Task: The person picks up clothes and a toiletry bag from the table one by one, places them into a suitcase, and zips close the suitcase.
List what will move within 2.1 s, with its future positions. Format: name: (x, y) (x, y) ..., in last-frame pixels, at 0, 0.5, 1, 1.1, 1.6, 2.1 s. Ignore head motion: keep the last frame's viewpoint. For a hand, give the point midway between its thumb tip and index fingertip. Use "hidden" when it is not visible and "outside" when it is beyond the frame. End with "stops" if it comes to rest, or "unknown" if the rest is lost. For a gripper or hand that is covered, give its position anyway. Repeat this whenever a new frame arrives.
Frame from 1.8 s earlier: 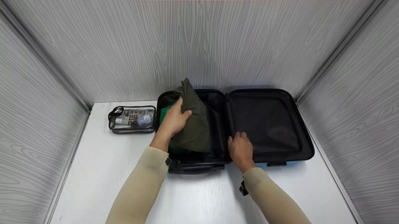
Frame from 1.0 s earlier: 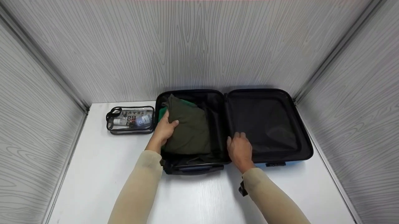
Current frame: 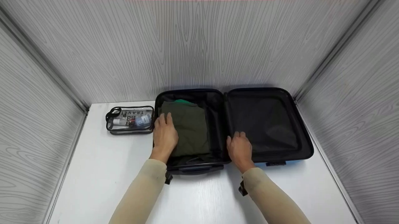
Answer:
left hand: (170, 117) (186, 131) (175, 129) (175, 129) (172, 129) unknown

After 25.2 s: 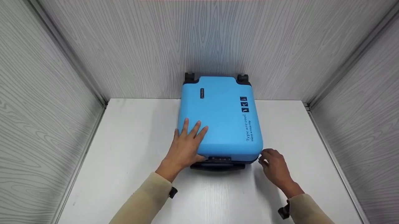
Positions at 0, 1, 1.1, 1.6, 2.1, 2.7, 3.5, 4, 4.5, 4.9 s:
right hand: (257, 158) (255, 162) (254, 163) (252, 163) (246, 164) (241, 165) (233, 165) stops

